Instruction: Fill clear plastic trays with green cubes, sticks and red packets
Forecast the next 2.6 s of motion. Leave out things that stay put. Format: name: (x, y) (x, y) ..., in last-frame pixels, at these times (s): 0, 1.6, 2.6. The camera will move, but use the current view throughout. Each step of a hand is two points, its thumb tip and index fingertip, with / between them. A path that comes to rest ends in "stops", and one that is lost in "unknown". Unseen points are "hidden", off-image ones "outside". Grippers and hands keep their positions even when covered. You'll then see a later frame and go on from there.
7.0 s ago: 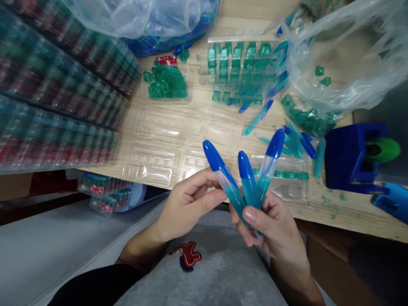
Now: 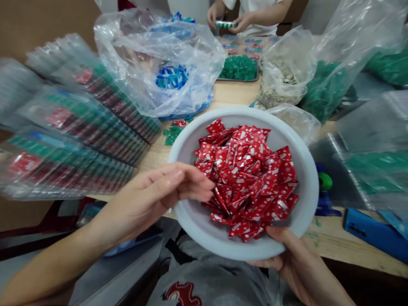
light blue plastic bowl: (244, 183) (293, 195) (360, 184)
left hand: (182, 167)/(202, 186) (324, 66)/(327, 87) (293, 141)/(327, 147)
right hand: (257, 223)/(250, 220) (381, 236)/(388, 212) (407, 263)/(379, 243)

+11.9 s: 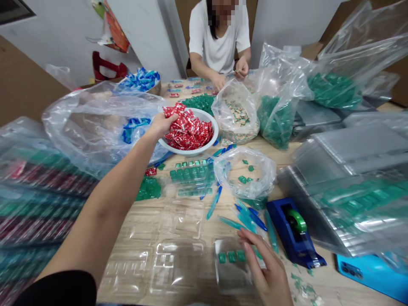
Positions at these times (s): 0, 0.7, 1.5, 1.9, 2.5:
handful of red packets: (177, 114) (212, 192) (213, 221) (211, 223) (195, 159)
left hand: (178, 115)/(177, 120) (201, 193)/(199, 203) (194, 227)/(200, 230) (197, 229)/(201, 228) (198, 157)/(195, 160)
right hand: (246, 247)/(239, 232) (228, 201)/(224, 176) (238, 228)/(226, 201) (226, 233)/(222, 202) (222, 225)/(221, 193)

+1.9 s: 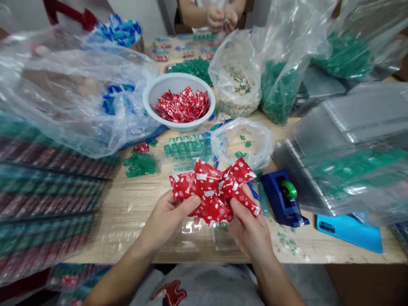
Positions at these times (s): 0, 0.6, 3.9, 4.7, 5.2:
handful of red packets: (214, 191) (194, 129) hidden hidden hidden
left hand: (200, 197)/(203, 196) (198, 125)/(193, 131) unknown
right hand: (230, 198)/(224, 171) (225, 192)/(222, 164) outside unknown

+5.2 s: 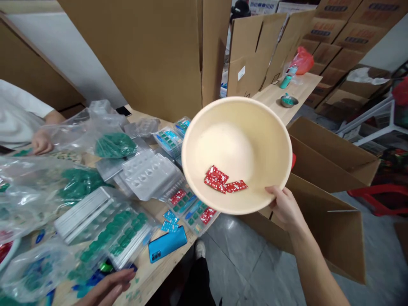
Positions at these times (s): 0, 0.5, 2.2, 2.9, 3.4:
light blue plastic bowl: (6, 251) (6, 251) hidden hidden (185, 235)
pale yellow plastic basin: (237, 156) (177, 183) hidden (252, 191) (244, 265)
few loose red packets: (223, 181) (194, 209) (209, 154) hidden hidden
right hand: (265, 188)/(263, 185) (234, 208)/(228, 202) unknown

